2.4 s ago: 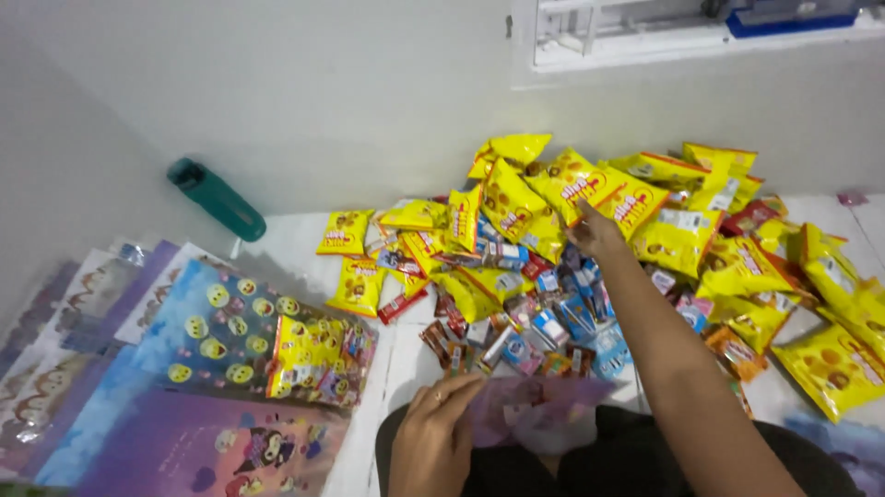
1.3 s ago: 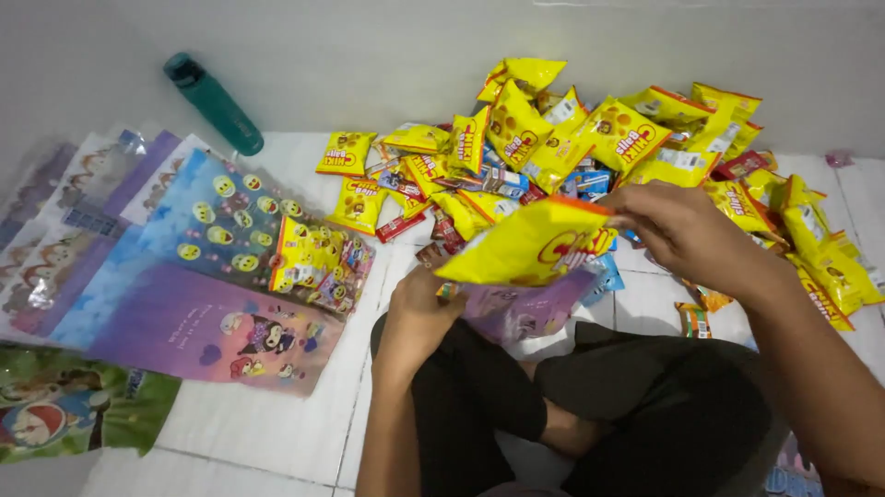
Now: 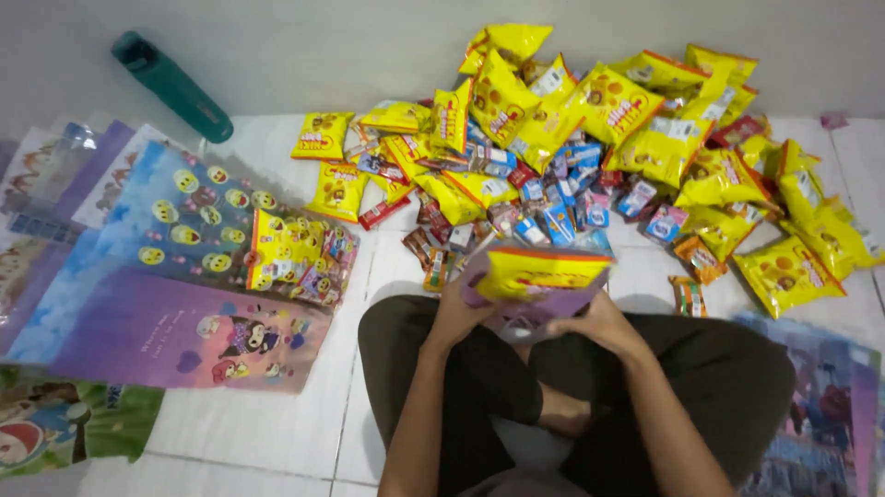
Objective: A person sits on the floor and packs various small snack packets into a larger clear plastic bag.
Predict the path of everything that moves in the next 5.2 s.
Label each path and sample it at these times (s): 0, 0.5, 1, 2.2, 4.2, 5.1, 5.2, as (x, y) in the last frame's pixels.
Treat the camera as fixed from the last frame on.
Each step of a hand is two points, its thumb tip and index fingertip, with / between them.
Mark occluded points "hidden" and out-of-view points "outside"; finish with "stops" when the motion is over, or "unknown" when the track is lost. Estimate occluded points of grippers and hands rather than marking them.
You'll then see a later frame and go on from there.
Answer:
purple-pink cartoon plastic bag: (532, 304) (528, 300) (531, 300) (459, 222) outside hidden hidden
Spider-Man plastic bag: (816, 414) (816, 414) (816, 414) (816, 414) (816, 414) (816, 414) (849, 429)
left hand: (508, 305)/(493, 267) (507, 292)/(493, 275) (510, 300)/(497, 271) (364, 193)/(395, 227) (152, 405)/(86, 422) (652, 294)/(649, 264) (639, 294)/(641, 264)
right hand: (547, 331)/(553, 276) (540, 306)/(557, 267) (537, 296)/(555, 263) (602, 264)/(596, 252) unknown

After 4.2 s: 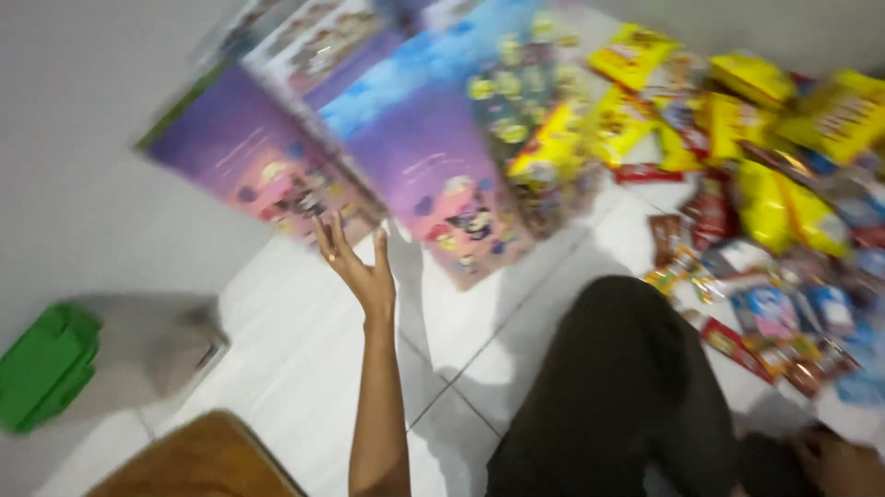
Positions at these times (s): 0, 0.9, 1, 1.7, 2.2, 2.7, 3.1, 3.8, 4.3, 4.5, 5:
purple-pink cartoon plastic bag: (263, 159) hidden hidden hidden hidden hidden hidden (421, 226) stops
left hand: (380, 232)/(334, 212) outside outside (788, 389)/(802, 372) (805, 326)/(808, 327) (781, 351)/(790, 326) (765, 356)/(751, 323) (725, 370)/(734, 368) (748, 297)/(757, 305) (753, 280)/(761, 269) (762, 347)/(779, 343)

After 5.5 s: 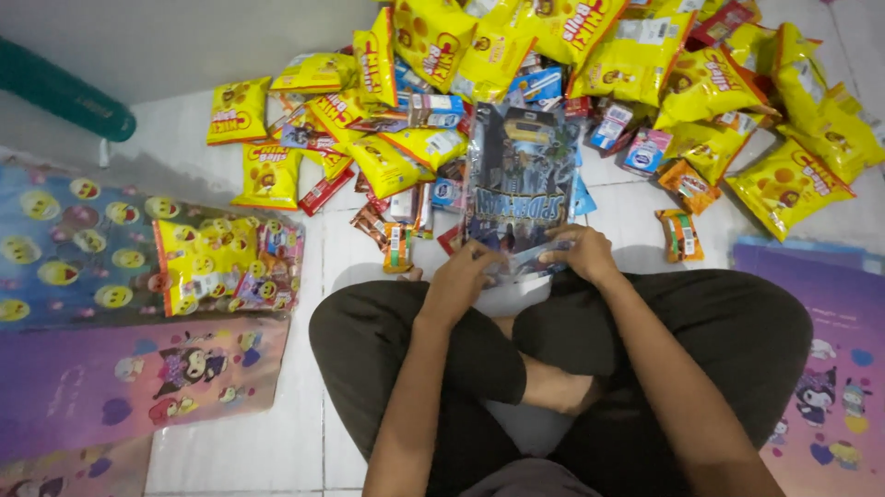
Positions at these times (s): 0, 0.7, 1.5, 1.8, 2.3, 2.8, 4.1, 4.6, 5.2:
small pink milk carton: (646, 150) (646, 150) (634, 161) (551, 203) (527, 261) stops
small red cookie packet: hidden hidden hidden hidden hidden hidden (612, 176) (639, 169) (480, 265)
left hand: (490, 281)/(504, 258) (483, 280)/(493, 268) (485, 271)/(510, 250) (480, 278)/(504, 259) (475, 276)/(492, 256) (477, 270)/(491, 255) (471, 264)/(488, 242) (472, 264)/(488, 246) (485, 279)/(485, 254)
right hand: (542, 257)/(549, 244) (593, 232)/(587, 205) (619, 174)/(646, 153) (556, 226)/(569, 174) (541, 258)/(533, 248) (574, 210)/(580, 194) (612, 171)/(621, 167) (644, 176)/(656, 164) (487, 258)/(484, 256)

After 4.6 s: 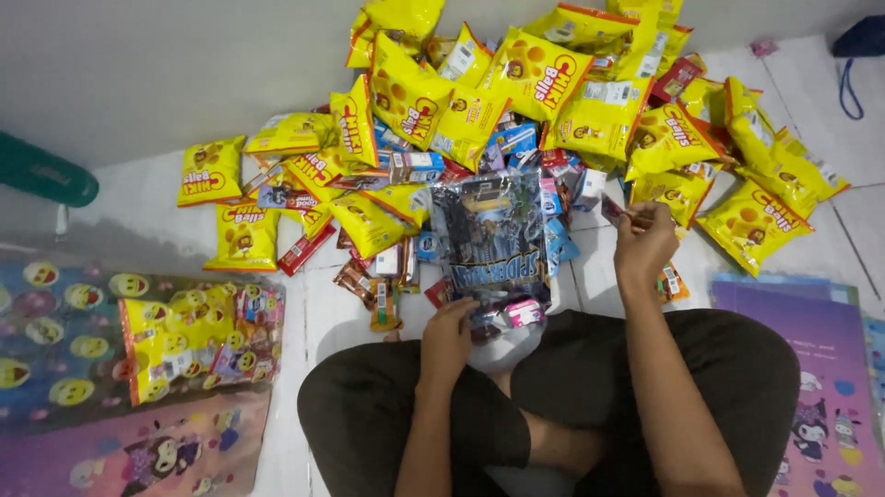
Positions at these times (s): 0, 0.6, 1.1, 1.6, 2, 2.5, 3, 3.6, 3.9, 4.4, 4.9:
small red cookie packet: (618, 213) (474, 320) (477, 318) (475, 316) (462, 301) (463, 292) stops
long brown wafer stick packet: (409, 262) (409, 262) (409, 262) (409, 262) (409, 262) (409, 262) (405, 258) (429, 262) (472, 288) (478, 296) (478, 296)
orange and green snack packet: (384, 304) (384, 304) (384, 304) (384, 304) (384, 304) (384, 304) (384, 304) (384, 304) (384, 304) (364, 298) (358, 296)
left hand: (464, 318)/(479, 299) (478, 333)/(476, 307) (471, 318)/(466, 309) (466, 305)/(459, 305) (457, 297)/(453, 292) (426, 287)/(424, 272) (414, 285)/(395, 278) (396, 277)/(390, 278) (465, 282)/(462, 279) (384, 289)/(363, 286) (379, 299)/(361, 304)
right hand: (625, 221)/(635, 210) (480, 314)/(478, 313) (514, 254)/(505, 249) (538, 201)/(533, 191) (533, 215)/(526, 202) (594, 278)/(588, 263) (583, 280)/(573, 264) (575, 285)/(567, 268) (575, 287)/(567, 270) (571, 292)/(563, 274) (568, 295)/(561, 278)

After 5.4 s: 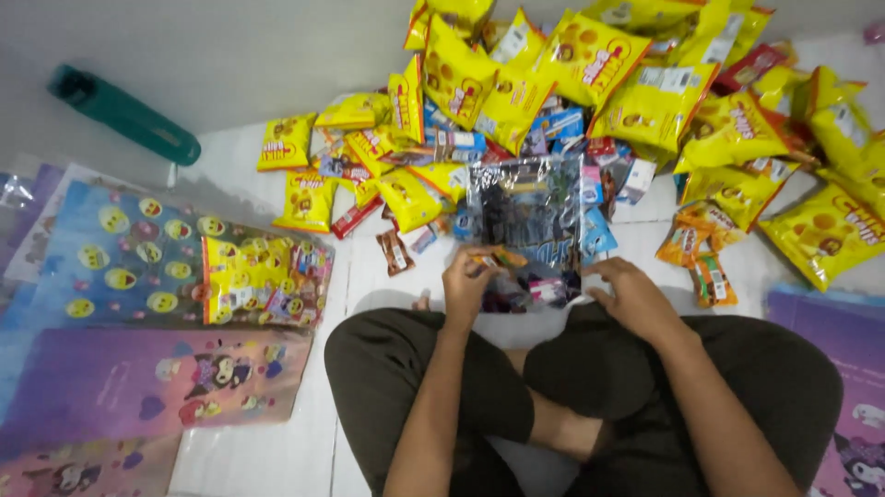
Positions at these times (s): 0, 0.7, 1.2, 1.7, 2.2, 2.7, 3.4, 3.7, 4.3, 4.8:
orange and green snack packet: (495, 258) (494, 262) (509, 274) (512, 291) stops
small brown-orange snack packet: hidden hidden hidden hidden hidden hidden hidden (657, 203) (496, 263) (500, 276)
left hand: (502, 268)/(489, 252) (477, 252)/(481, 252) (488, 258)/(490, 262) (489, 261)/(490, 262) (476, 253)/(472, 247) (478, 243)/(477, 237) (482, 241)/(480, 235) (484, 259)/(487, 254) (479, 273)/(477, 271) (464, 298)/(473, 300)
right hand: (589, 289)/(582, 272) (589, 299)/(585, 283) (589, 302)/(586, 284) (589, 299)/(584, 281) (652, 237)/(644, 227) (636, 181)/(639, 159) (651, 194)/(647, 169) (659, 211)/(663, 208) (521, 277)/(528, 271) (514, 279)/(505, 267)

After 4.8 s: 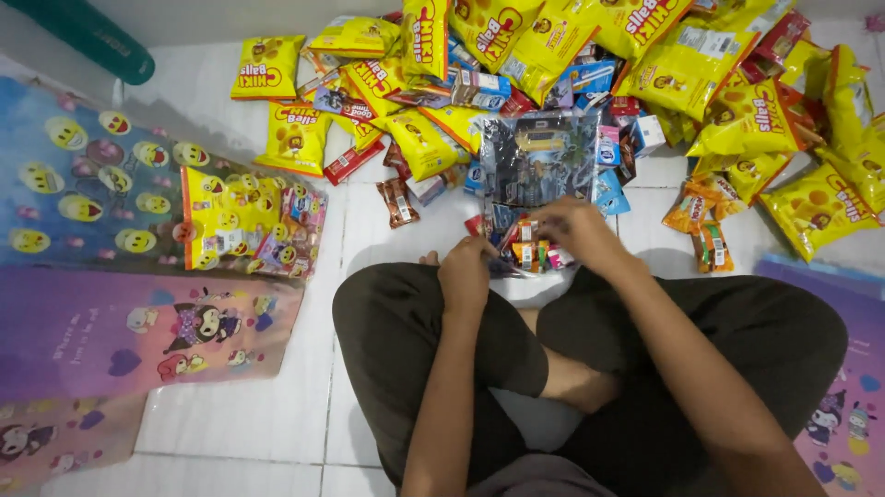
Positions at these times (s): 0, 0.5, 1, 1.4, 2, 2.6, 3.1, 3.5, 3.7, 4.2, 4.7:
Spider-Man plastic bag: (536, 191) (529, 196) (523, 196) (537, 174) (586, 187) (607, 242) (553, 204) (564, 140) (558, 136) (553, 132) (525, 130)
small pink milk carton: (559, 257) (559, 257) (559, 257) (560, 236) (590, 207) hidden hidden hidden hidden hidden hidden
left hand: (480, 253)/(490, 255) (464, 241)/(482, 237) (473, 253)/(477, 240) (482, 236)/(475, 230) (496, 179)/(473, 178) (511, 186)/(475, 170) (532, 265)/(494, 213) (532, 218)/(516, 214) (515, 195)/(503, 207) (546, 242)/(524, 217) (552, 248)/(535, 213)
right hand: (543, 234)/(535, 221) (576, 248)/(574, 235) (563, 242)/(564, 237) (601, 220)/(597, 219) (686, 160)/(679, 161) (738, 156)/(737, 164) (566, 266)/(576, 228) (577, 228)/(576, 215) (598, 228)/(595, 225) (580, 217)/(583, 208) (576, 261)/(573, 213)

